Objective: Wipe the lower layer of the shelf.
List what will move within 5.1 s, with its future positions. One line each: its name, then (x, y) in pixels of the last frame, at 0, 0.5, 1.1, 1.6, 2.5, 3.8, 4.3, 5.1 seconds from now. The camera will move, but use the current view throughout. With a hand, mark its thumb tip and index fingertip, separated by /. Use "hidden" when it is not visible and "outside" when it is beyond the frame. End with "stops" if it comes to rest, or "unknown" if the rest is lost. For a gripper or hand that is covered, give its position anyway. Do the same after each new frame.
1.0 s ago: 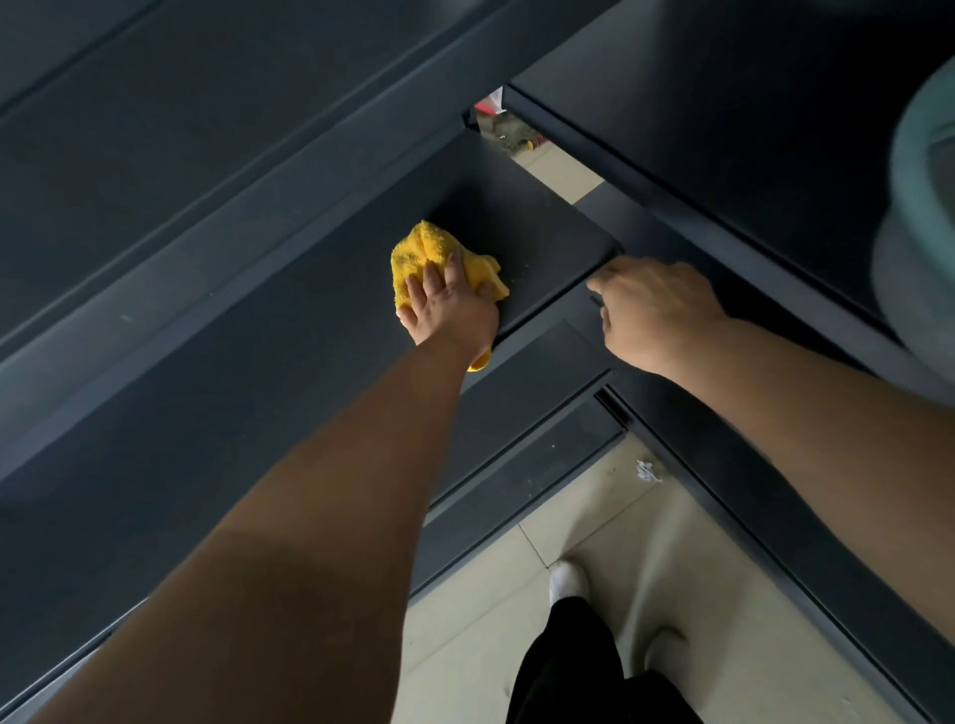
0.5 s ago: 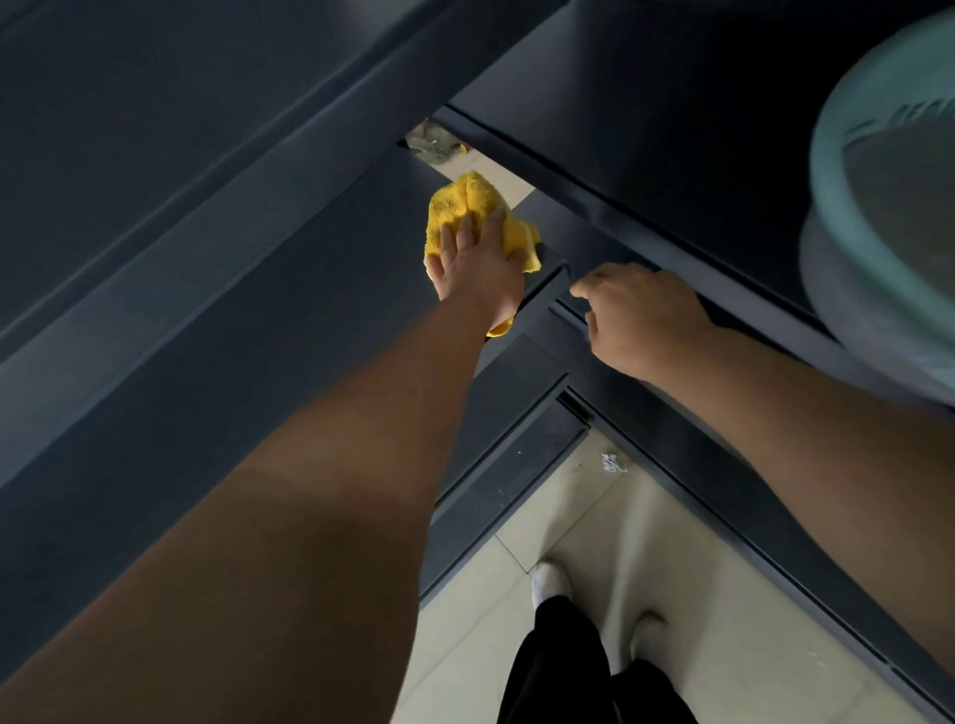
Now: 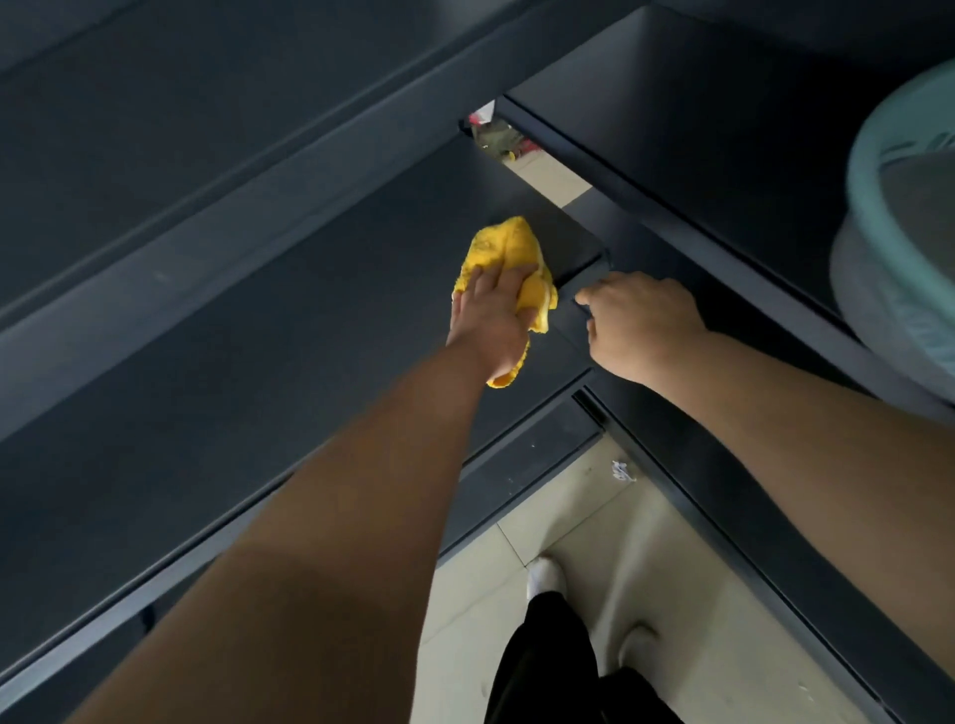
yellow rag: (506, 278) (326, 395) (280, 356) (214, 365) (159, 487) outside outside outside
left hand: (529, 299)/(529, 259) (353, 412)/(342, 367) (305, 369)/(294, 331) (195, 361)/(190, 341) (189, 504)/(162, 460) outside outside outside
right hand: (602, 318)/(587, 299) (470, 384)/(452, 356) (376, 393)/(360, 360) (269, 415)/(251, 394) (303, 481)/(275, 455) (46, 566)/(57, 534) (74, 570)/(76, 534) (43, 716)/(36, 651)

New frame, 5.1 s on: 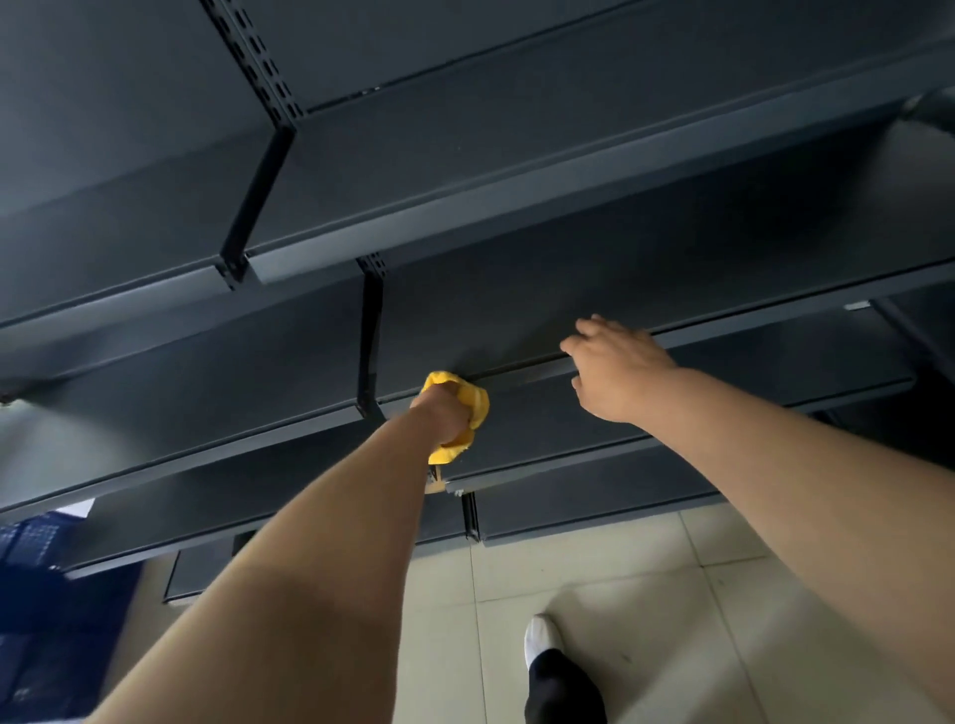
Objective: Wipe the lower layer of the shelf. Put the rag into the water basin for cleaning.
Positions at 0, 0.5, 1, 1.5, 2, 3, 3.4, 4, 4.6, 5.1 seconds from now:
yellow rag: (460, 409) (544, 401) (482, 312) (394, 198) (605, 217) (638, 346) (781, 372) outside outside outside
left hand: (463, 408)/(456, 390) (550, 396)/(544, 364) (462, 282)/(473, 234) (366, 220)/(394, 144) (621, 209)/(641, 140) (685, 326)/(656, 280) (838, 266)/(798, 292) outside outside outside
right hand: (581, 375)/(567, 342) (665, 387)/(637, 367) (677, 338)/(637, 319) (590, 229)/(558, 201) (728, 247)/(697, 232) (798, 376)/(792, 315) (851, 364)/(914, 336) outside outside outside

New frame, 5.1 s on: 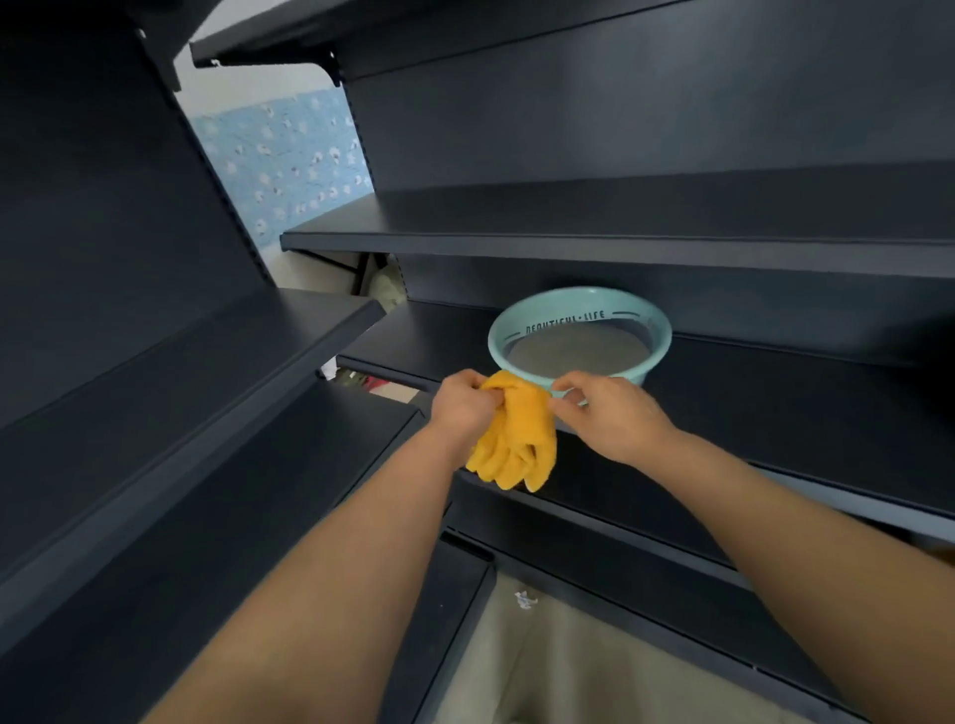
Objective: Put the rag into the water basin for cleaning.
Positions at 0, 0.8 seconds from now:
yellow rag: (515, 431) (544, 348)
left hand: (499, 389)/(499, 393) (538, 336)/(544, 332)
right hand: (549, 399)/(553, 384) (592, 341)/(584, 337)

